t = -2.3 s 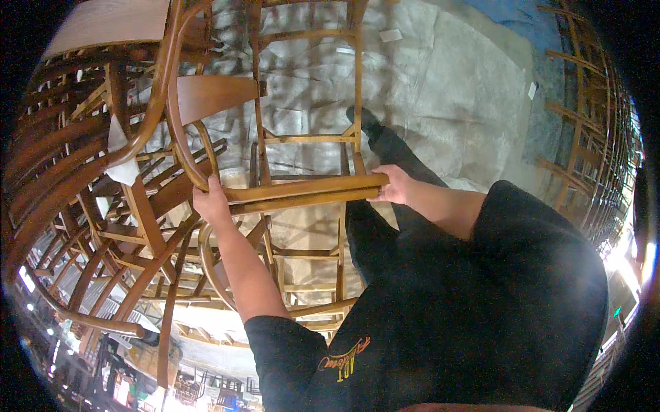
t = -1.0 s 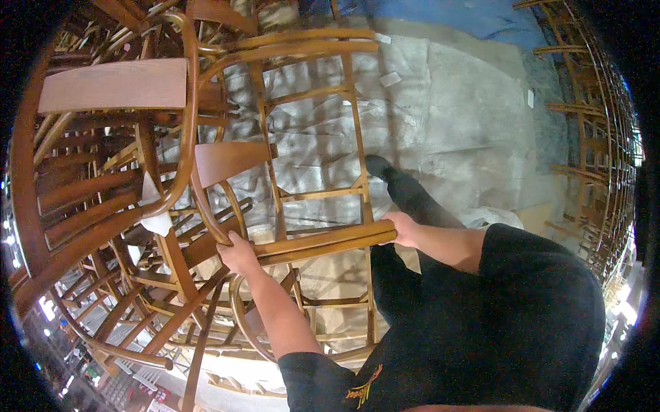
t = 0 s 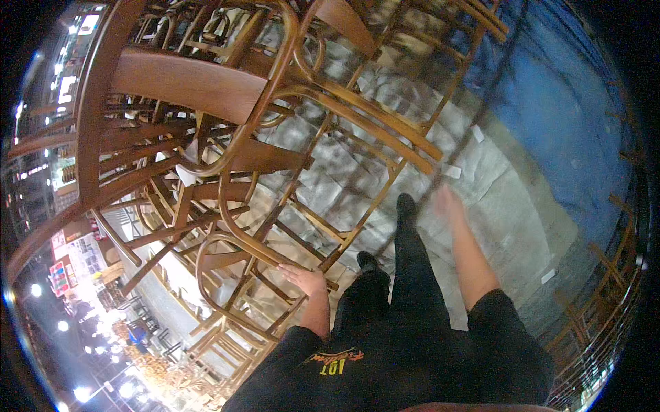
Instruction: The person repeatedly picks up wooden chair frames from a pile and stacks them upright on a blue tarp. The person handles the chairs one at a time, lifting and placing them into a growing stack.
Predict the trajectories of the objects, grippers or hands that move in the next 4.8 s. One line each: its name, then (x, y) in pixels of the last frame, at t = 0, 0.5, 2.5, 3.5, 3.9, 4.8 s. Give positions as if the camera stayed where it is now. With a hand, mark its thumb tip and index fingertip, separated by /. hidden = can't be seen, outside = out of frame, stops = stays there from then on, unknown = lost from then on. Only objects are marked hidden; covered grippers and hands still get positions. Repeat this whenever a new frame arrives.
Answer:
brown wooden armchair frame: hidden hidden (509, 376) (509, 376) (510, 379) (488, 383)
left hand: (312, 267)/(275, 262) (314, 274)/(279, 268) (621, 236)/(621, 234) (577, 366)/(576, 365) (565, 369)/(565, 365) outside/(532, 410)
right hand: (441, 183)/(434, 190) (457, 273)/(458, 278) (535, 302)/(530, 301) (519, 378)/(520, 374) outside/(511, 411) outside

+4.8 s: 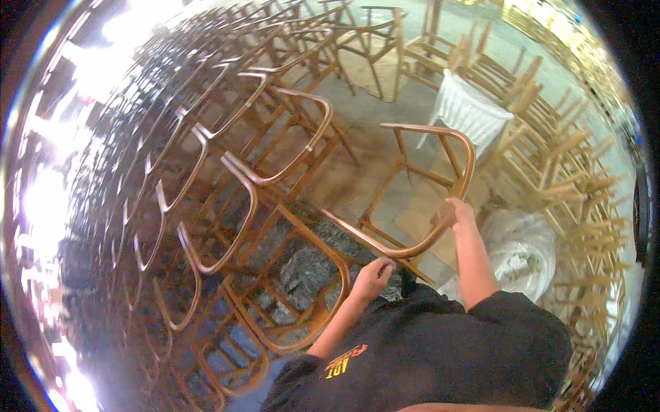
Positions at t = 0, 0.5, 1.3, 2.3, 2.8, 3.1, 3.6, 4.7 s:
brown wooden armchair frame: (412, 196) (474, 269) (488, 343) outside (534, 401) (537, 397) (537, 386) (529, 381)
left hand: (394, 269)/(392, 265) (479, 323)/(479, 321) (520, 392)/(523, 386) unknown
right hand: (447, 196)/(450, 199) (504, 317)/(508, 312) outside unknown

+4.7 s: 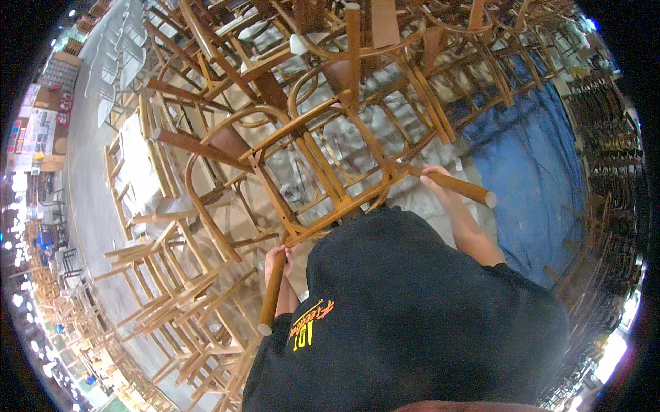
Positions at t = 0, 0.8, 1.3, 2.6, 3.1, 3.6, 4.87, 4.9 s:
brown wooden armchair frame: (325, 173) (323, 170) (328, 172) (333, 179) (331, 177) (329, 175) (343, 204) (343, 204)
left hand: (282, 240)/(286, 239) (281, 238)/(290, 233) (282, 233)/(288, 226) (279, 247)/(284, 235) (274, 247)/(277, 242) (272, 245)/(277, 235) (332, 269)/(333, 269) (345, 271)/(345, 271)
right hand: (423, 176)/(425, 171) (424, 177)/(427, 171) (412, 172)/(414, 167) (413, 174)/(415, 170) (414, 174)/(416, 169) (410, 177)/(412, 171) (422, 285)/(422, 278) (427, 284)/(427, 279)

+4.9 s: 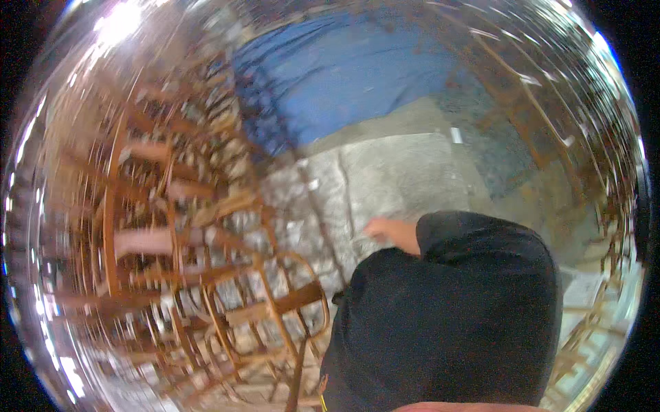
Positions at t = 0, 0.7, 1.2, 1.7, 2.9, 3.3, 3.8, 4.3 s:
brown wooden armchair frame: hidden (531, 127) (531, 127) (531, 127) (526, 153) (534, 169) (570, 160) (522, 104)
left hand: (324, 326)/(330, 323) (403, 164)/(411, 167) (482, 147)/(479, 151) (503, 132)/(497, 128) (583, 168)/(577, 164) (587, 138)/(582, 137) (594, 114)/(590, 112) (559, 73)/(548, 66)
right hand: (364, 242)/(364, 239) (508, 190)/(503, 195) (525, 223)/(520, 226) (561, 141)/(551, 148) (573, 162)/(569, 160) (577, 206)/(568, 210) (609, 179)/(602, 177) (582, 79)/(575, 77)

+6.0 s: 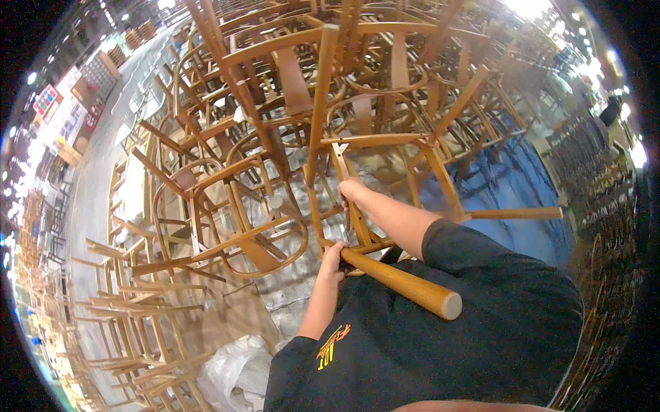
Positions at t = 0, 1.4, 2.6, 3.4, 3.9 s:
brown wooden armchair frame: (382, 196) (352, 185) (350, 171) (352, 170) (346, 169)
left hand: (344, 241)/(344, 242) (312, 210)/(314, 205) (309, 200)/(312, 201) (299, 203)/(297, 200) (292, 209)/(291, 205)
right hand: (338, 191)/(339, 193) (351, 189)/(352, 193) (440, 126)/(445, 137) stops

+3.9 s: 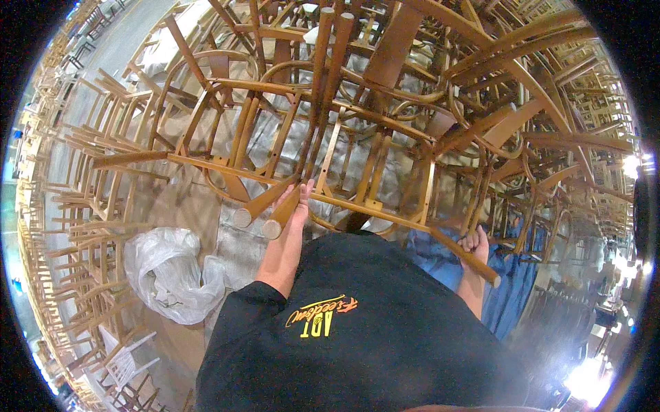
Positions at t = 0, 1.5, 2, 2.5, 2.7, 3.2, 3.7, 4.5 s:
left hand: (285, 184)/(288, 176) (302, 196)/(292, 185) (305, 197)/(294, 189) (304, 197)/(294, 189) (301, 197)/(292, 191) (310, 193)/(302, 189) (381, 275)/(380, 259) (375, 386)/(379, 380)
right hand: (483, 224)/(480, 242) (482, 233)/(469, 236) (479, 232)/(469, 242) (473, 228)/(466, 240) (475, 230)/(466, 238) (418, 266)/(409, 273) (353, 352)/(356, 357) (292, 410)/(289, 410)

